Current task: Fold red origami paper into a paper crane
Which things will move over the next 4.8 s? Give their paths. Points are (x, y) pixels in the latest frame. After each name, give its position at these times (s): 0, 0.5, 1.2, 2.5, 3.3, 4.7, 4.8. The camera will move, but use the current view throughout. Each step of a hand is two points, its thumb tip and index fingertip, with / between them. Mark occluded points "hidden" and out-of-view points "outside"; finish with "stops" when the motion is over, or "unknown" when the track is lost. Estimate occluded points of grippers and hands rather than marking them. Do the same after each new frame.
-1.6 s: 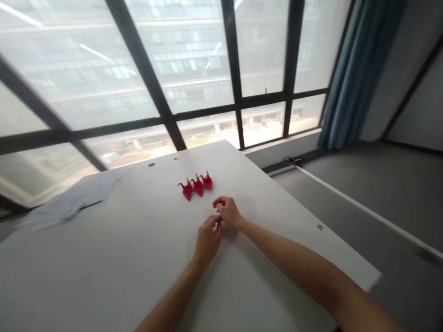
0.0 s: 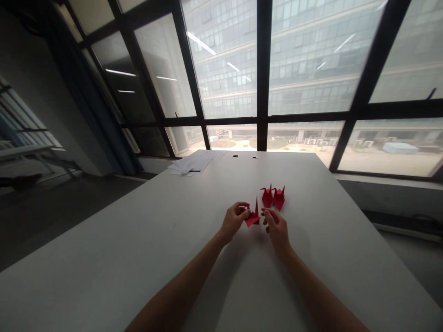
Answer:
red origami paper crane: (253, 218) (260, 224) (266, 223) (253, 207) (248, 210) (254, 220) (257, 223)
left hand: (249, 209)/(248, 206) (252, 214)/(249, 213) (266, 232)/(263, 225) (251, 210)/(250, 207) (245, 208)/(243, 206) (251, 214)/(251, 205) (253, 217)/(255, 208)
right hand: (265, 212)/(262, 211) (270, 211)/(271, 213) (280, 208)/(279, 211) (260, 222)/(257, 221) (258, 229)/(248, 226) (258, 218)/(256, 215) (259, 217)/(260, 210)

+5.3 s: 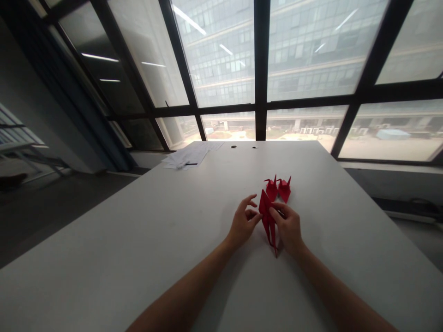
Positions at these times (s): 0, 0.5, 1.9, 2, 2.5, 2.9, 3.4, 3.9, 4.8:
red origami paper crane: (267, 215) (266, 212) (263, 212) (264, 213) (260, 213) (260, 215) (258, 219) (259, 215) (259, 216)
left hand: (262, 214)/(257, 197) (267, 220)/(262, 209) (264, 216)/(257, 210) (261, 214)/(258, 211) (256, 208)/(256, 210) (253, 208)/(253, 211) (256, 212)/(258, 214) (250, 206)/(249, 210) (251, 210)/(249, 212)
right hand: (270, 208)/(270, 205) (271, 206)/(272, 206) (269, 208)/(271, 205) (270, 208)/(271, 205) (268, 208)/(270, 206) (271, 208)/(272, 205) (264, 211)/(265, 210) (271, 206)/(271, 205) (264, 218)/(264, 221)

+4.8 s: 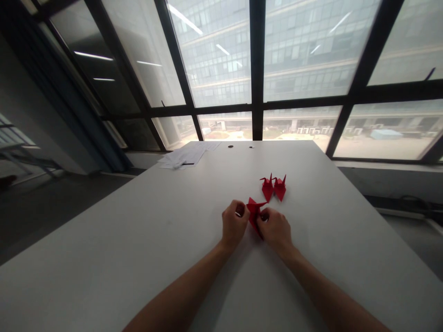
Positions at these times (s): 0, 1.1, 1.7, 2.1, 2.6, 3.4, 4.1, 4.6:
red origami paper crane: (255, 214) (256, 210) (271, 208) (251, 219) (251, 204) (247, 203) (258, 202) (252, 204)
left hand: (246, 209)/(245, 211) (245, 204)/(243, 208) (256, 212)/(254, 211) (245, 211)/(242, 210) (235, 198)/(232, 195) (239, 205)/(242, 204) (252, 213)/(255, 213) (243, 203)/(241, 204)
right hand: (260, 216)/(260, 219) (268, 204)/(267, 204) (283, 201)/(286, 203) (275, 219)/(270, 212) (256, 203)/(257, 208) (254, 206)/(254, 211) (260, 202)/(262, 205) (265, 201)/(262, 204)

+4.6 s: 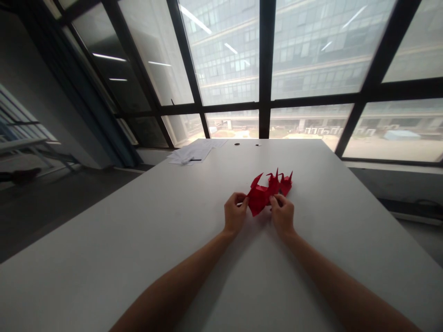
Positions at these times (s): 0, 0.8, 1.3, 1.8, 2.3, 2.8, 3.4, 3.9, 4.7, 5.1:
red origami paper crane: (258, 198) (256, 185) (259, 187) (258, 188) (217, 234) (218, 246) (223, 246) (217, 247) (208, 248) (210, 243)
left hand: (249, 197)/(247, 198) (239, 196)/(240, 189) (246, 199)/(249, 195) (226, 191)/(230, 186) (205, 194)/(211, 188) (231, 224)/(233, 217) (223, 199)/(228, 197) (217, 199)/(224, 198) (210, 196)/(214, 193) (217, 202)/(221, 199)
right hand: (271, 195)/(268, 199) (270, 195)/(269, 195) (268, 195)/(273, 192) (275, 192)/(274, 190) (242, 239)/(230, 247) (245, 235)/(236, 235) (244, 234)/(237, 236) (249, 234)/(241, 238) (244, 213)/(237, 215) (262, 190)/(256, 190)

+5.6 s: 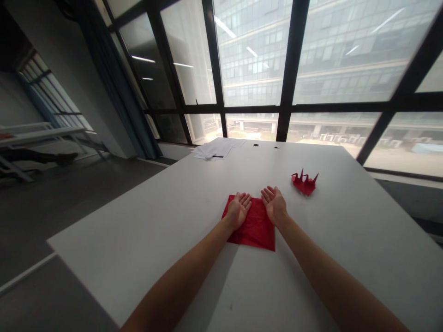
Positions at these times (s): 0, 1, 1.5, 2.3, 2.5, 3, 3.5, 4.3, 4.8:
red origami paper crane: (309, 185) (309, 185) (309, 185) (320, 179) (297, 207) (282, 200) (282, 200) (300, 202) (290, 201)
left hand: (240, 193)/(247, 191) (205, 202)/(207, 199) (254, 181)/(260, 180) (258, 186)/(261, 186) (281, 201)/(277, 191) (278, 196)/(275, 196) (281, 199)/(279, 198) (291, 210)/(289, 213) (286, 204)/(288, 203)
right hand: (274, 188)/(268, 187) (273, 194)/(266, 192) (279, 191)/(277, 187) (328, 176)/(326, 179) (303, 197)/(302, 198) (305, 196)/(303, 198) (290, 211)/(289, 203) (304, 197)/(303, 200) (296, 199)/(293, 202)

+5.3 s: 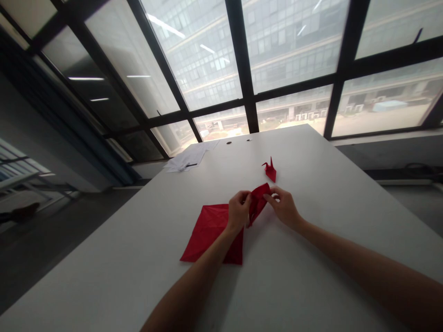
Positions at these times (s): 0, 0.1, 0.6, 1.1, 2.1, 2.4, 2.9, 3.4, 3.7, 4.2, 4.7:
red origami paper crane: (258, 201) (259, 200) (259, 199) (258, 204) (255, 193) (252, 192) (256, 198) (257, 190) (260, 190) (255, 191) (259, 195)
left hand: (251, 195)/(253, 195) (252, 194)/(253, 194) (254, 196)/(255, 196) (250, 194)/(255, 192) (247, 195)/(248, 198) (245, 191)/(245, 195) (254, 198)/(252, 201) (244, 190)/(246, 193) (260, 197)/(257, 193) (257, 196)/(254, 196) (252, 193)/(249, 194)
right hand: (265, 195)/(263, 196) (266, 193)/(264, 194) (265, 195)/(263, 197) (267, 194)/(268, 198) (270, 191)/(268, 196) (270, 188)/(266, 192) (267, 192)/(260, 183) (269, 187)/(270, 191) (267, 188)/(268, 191) (264, 193)/(264, 197) (265, 192)/(267, 193)

